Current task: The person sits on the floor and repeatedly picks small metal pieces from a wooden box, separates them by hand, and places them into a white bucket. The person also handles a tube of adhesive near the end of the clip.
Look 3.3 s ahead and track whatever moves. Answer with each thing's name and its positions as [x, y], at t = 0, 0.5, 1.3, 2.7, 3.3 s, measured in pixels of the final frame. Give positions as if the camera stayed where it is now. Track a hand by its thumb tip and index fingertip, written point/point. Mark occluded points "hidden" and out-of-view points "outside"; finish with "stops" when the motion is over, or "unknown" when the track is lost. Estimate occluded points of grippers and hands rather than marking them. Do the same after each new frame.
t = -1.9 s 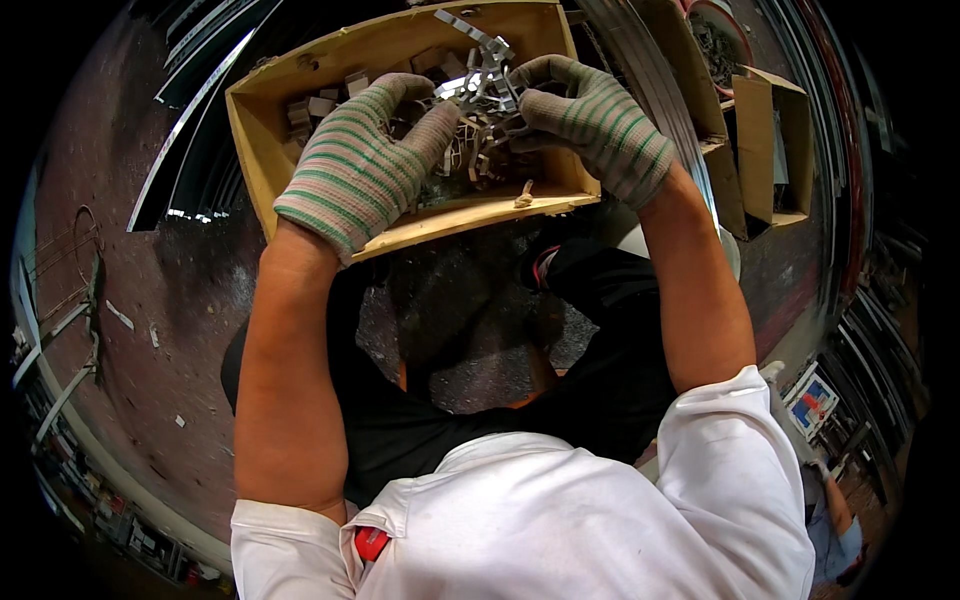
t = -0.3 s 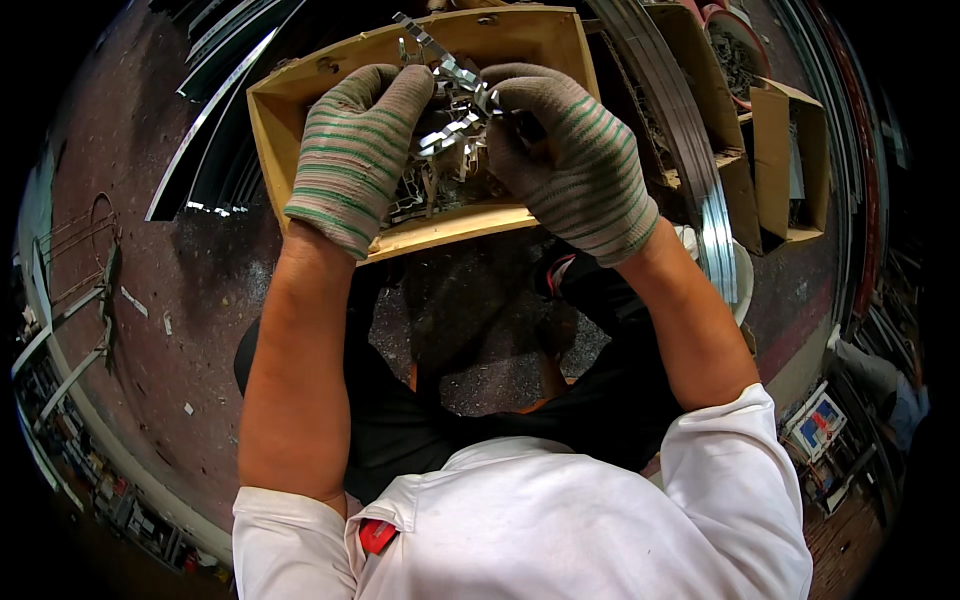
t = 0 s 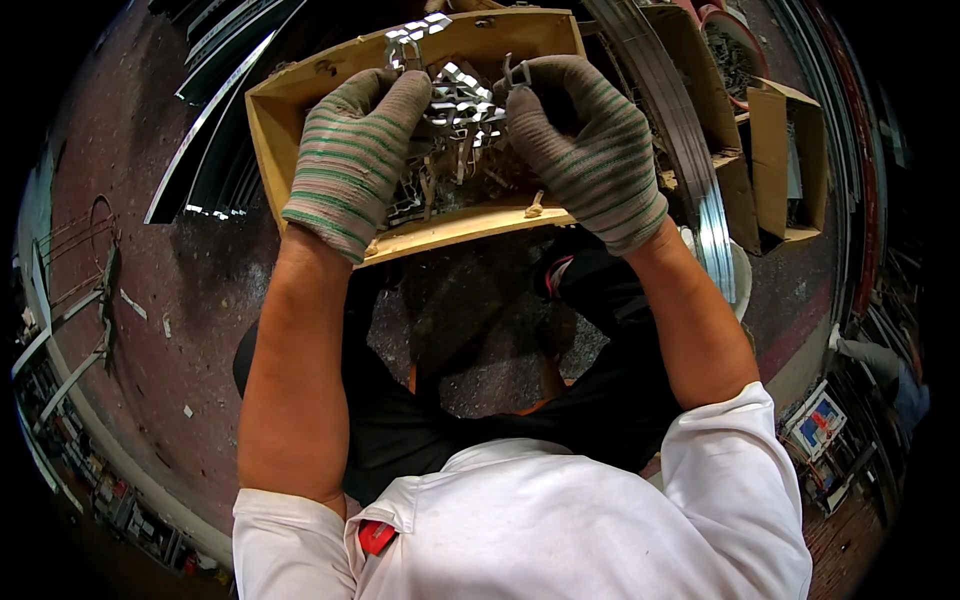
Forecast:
bunch of small aluminium corner brackets: [454, 87] [467, 86] [487, 77] [509, 63] [476, 93]
left hand: [425, 79]/[426, 89] [435, 80]/[435, 87] [454, 110]/[450, 85] [451, 95]/[454, 101] [466, 100]/[475, 109]
right hand: [508, 102]/[511, 87] [522, 94]/[529, 76] [505, 111]/[512, 84] [533, 90]/[536, 55] [492, 131]/[495, 90]

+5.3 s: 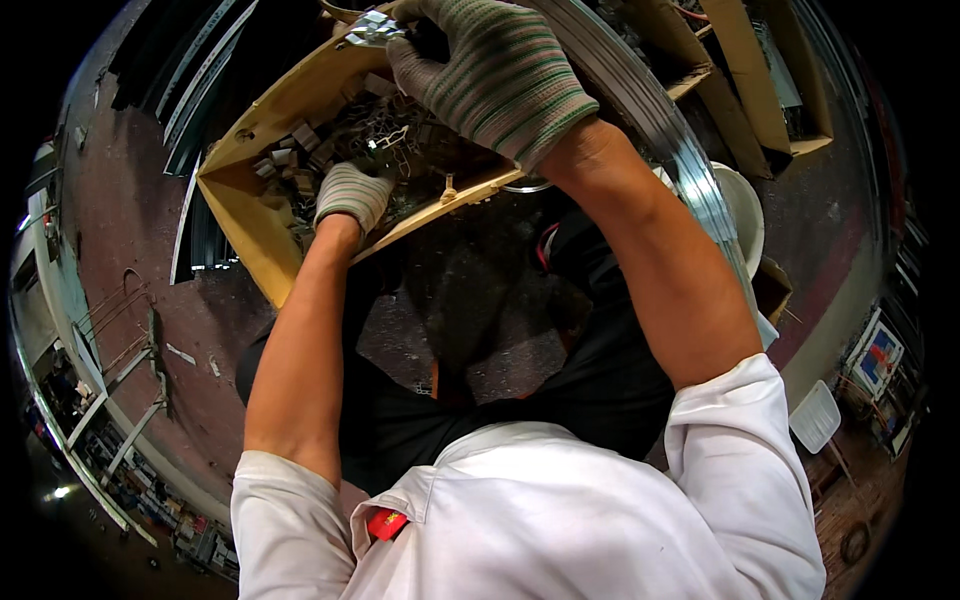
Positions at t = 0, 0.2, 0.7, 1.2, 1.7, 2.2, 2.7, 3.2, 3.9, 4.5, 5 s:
bunch of small aluminium corner brackets: [375, 28] [377, 25] [370, 73] [383, 52] [370, 86] [418, 20] [769, 237] [724, 244] [723, 248] hidden hidden
small aluminium corner bracket: hidden [343, 143] [379, 107] [355, 92] [354, 90] hidden hidden hidden hidden hidden hidden
left hand: [396, 164]/[375, 168] [361, 153]/[348, 155] [400, 140]/[385, 128] [405, 128]/[387, 113] [409, 142]/[394, 114] [420, 134]/[414, 108] [405, 137]/[397, 120] [417, 132]/[412, 116] [419, 149]/[414, 131] [389, 148]/[382, 127] [273, 119]/[277, 110]
right hand: [400, 30]/[399, 9] [405, 29]/[408, 9] [385, 84]/[399, 57] [403, 79]/[396, 43] [377, 122]/[374, 70] [443, 44]/[458, 17] [775, 239]/[779, 234] [741, 238]/[740, 240] [743, 239]/[736, 231] [765, 245]/[745, 249] [475, 91]/[485, 67]

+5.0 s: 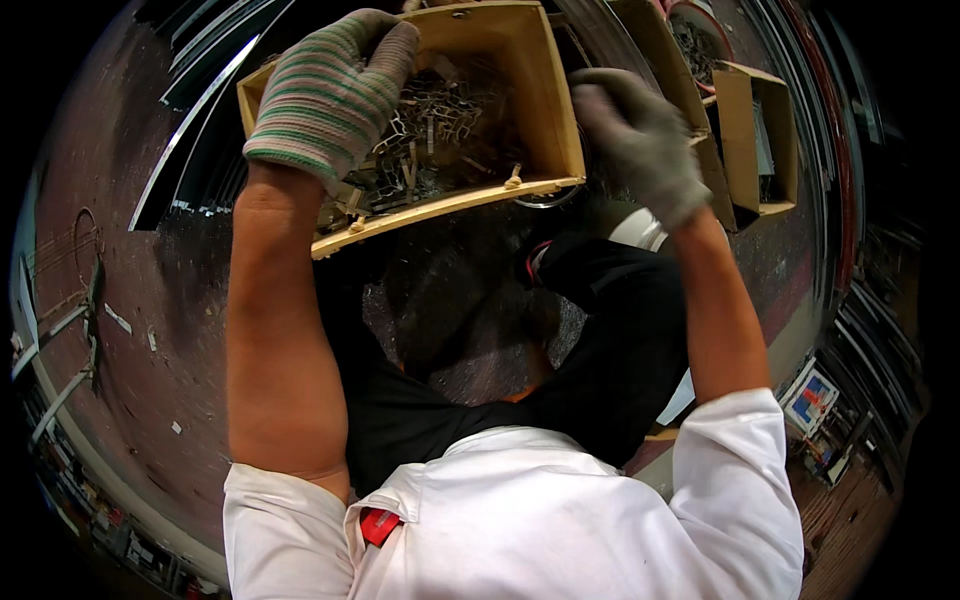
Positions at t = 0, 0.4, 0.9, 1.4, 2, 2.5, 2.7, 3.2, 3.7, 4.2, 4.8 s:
bunch of small aluminium corner brackets: hidden hidden hidden [514, 105] [517, 72] [509, 63] [516, 49] [508, 65] [503, 60] [488, 57] [482, 48]
left hand: [417, 40]/[401, 38] [413, 29]/[406, 41] [422, 30]/[401, 38] [473, 95]/[451, 72] [483, 71]/[478, 52] [451, 48]/[453, 34] [414, 38]/[412, 24] [491, 100]/[500, 56] [486, 92]/[478, 65] [476, 72]/[468, 55] [470, 96]/[465, 66]
right hand: [583, 100]/[583, 85] [427, 121]/[449, 81] [451, 114]/[473, 82] [508, 65]/[497, 65] [520, 56]/[496, 34] [514, 42]/[493, 48] [522, 36]/[500, 46] [516, 28]/[486, 50] [517, 31]/[497, 45] [509, 43]/[499, 33] [491, 44]/[483, 31]

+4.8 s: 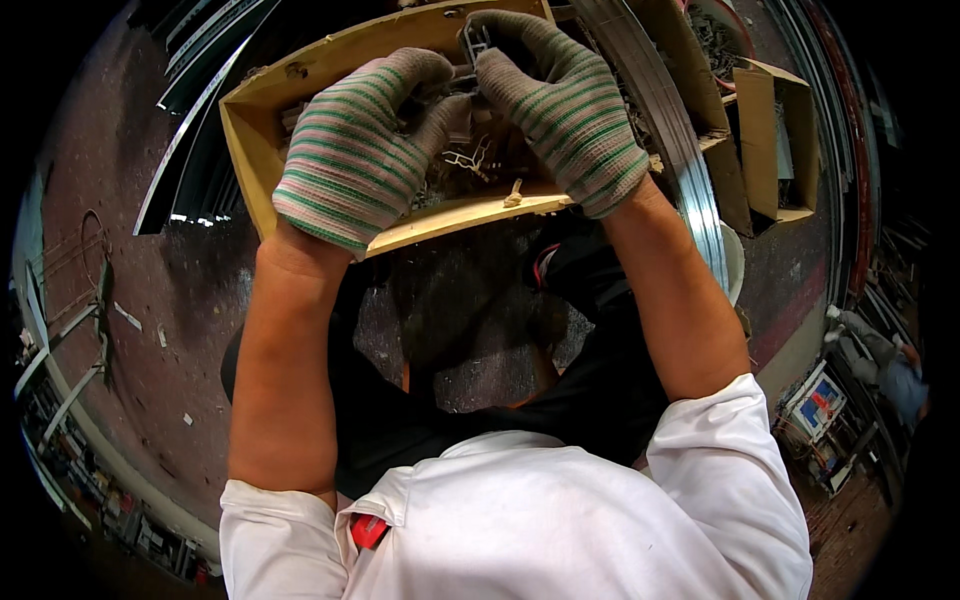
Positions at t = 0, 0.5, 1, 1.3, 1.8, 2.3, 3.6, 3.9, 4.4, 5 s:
bunch of small aluminium corner brackets: [471, 57] [387, 33] hidden hidden hidden hidden hidden hidden [349, 22] [438, 30]
left hand: [458, 113]/[452, 79] [396, 68]/[384, 53] [316, 18]/[323, 34] [282, 16]/[302, 37] [250, 22]/[275, 44] [281, 13]/[302, 32] [297, 3]/[311, 33] [292, 9]/[311, 33] [358, 50]/[358, 50] [440, 72]/[434, 59]
right hand: [480, 53]/[473, 35] [466, 78]/[469, 70] [471, 163]/[472, 150] [426, 166]/[446, 155] [375, 148]/[394, 142] [401, 170]/[406, 144] [412, 185]/[420, 165] [412, 182]/[422, 165] [422, 98]/[444, 109] [470, 48]/[495, 72]

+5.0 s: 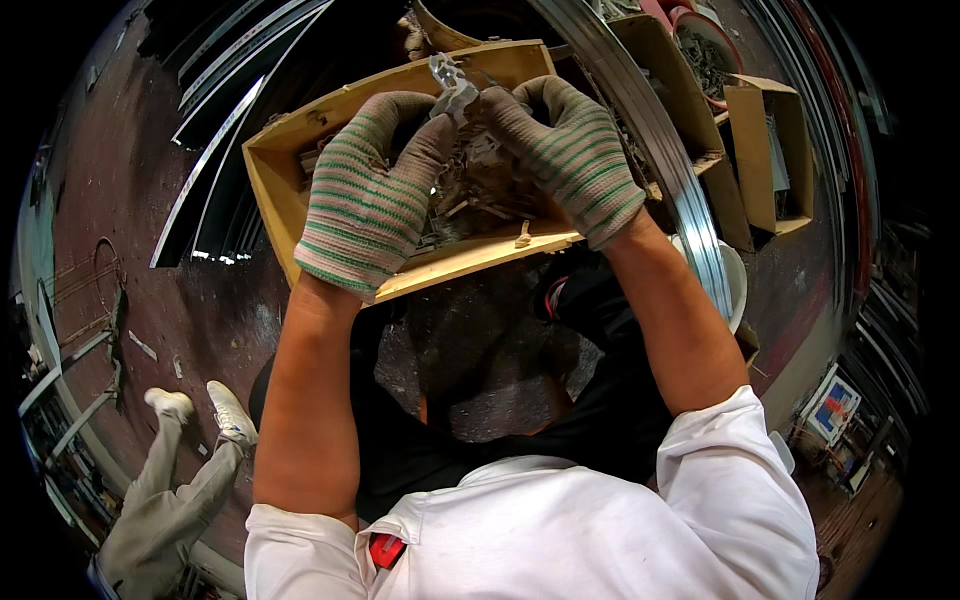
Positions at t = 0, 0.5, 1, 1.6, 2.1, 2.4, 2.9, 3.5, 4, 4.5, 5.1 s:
bunch of small aluminium corner brackets: [451, 87] [460, 83] [460, 86] [453, 95] [463, 92] [453, 97] [451, 105] [672, 128] [748, 329] [713, 317] [718, 317]
left hand: [457, 129]/[449, 113] [473, 136]/[459, 113] [474, 140]/[460, 116] [476, 149]/[467, 124] [472, 157]/[463, 120] [465, 160]/[456, 124] [465, 170]/[459, 132] [503, 170]/[487, 127] [492, 180]/[483, 142] [497, 176]/[494, 146] [491, 182]/[486, 152]
right hand: [481, 103]/[503, 122] [490, 104]/[504, 111] [477, 115]/[493, 105] [484, 125]/[481, 99] [468, 136]/[480, 91] [465, 148]/[472, 85] [455, 158]/[465, 100] [700, 125]/[701, 97] [744, 327]/[752, 326] [731, 315]/[727, 312] [731, 318]/[726, 311]

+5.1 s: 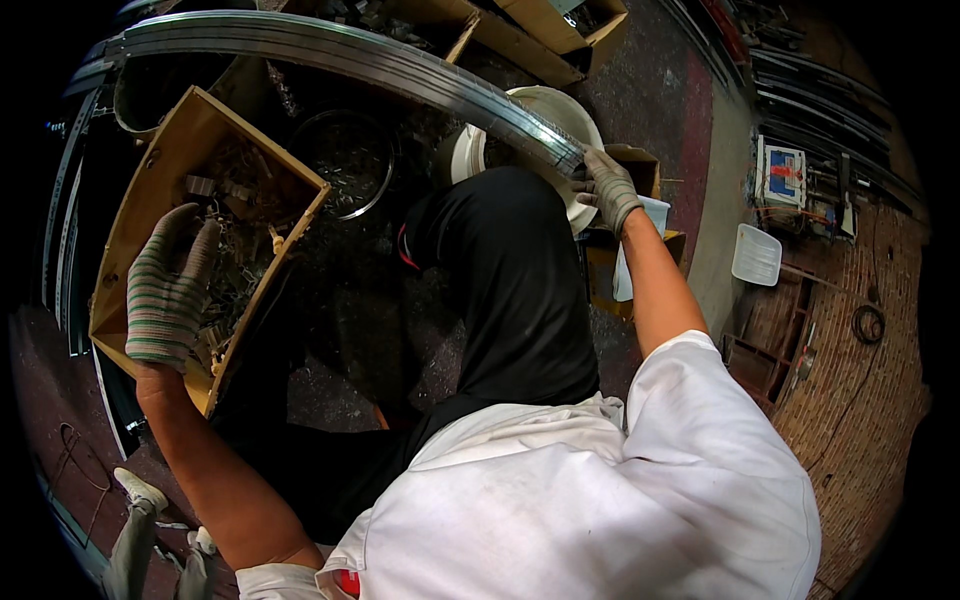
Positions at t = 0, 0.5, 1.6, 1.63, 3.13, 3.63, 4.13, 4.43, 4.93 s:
bunch of small aluminium corner brackets: hidden hidden hidden hidden hidden [174, 224] [144, 200] [160, 195] [167, 205]
left hand: [212, 230]/[204, 208] [217, 236]/[209, 216] [187, 242]/[175, 228] [179, 245]/[168, 232] [109, 290]/[112, 289] [147, 278]/[132, 261] [144, 254]/[140, 235] [141, 244]/[136, 227] [187, 235]/[165, 207]
right hand: [588, 151]/[582, 148] [582, 144]/[575, 148] [623, 122]/[615, 135] [618, 110]/[609, 123] [226, 239]/[219, 214] [167, 227]/[169, 217] [152, 187]/[127, 188] [154, 171]/[154, 172] [155, 177]/[169, 190]

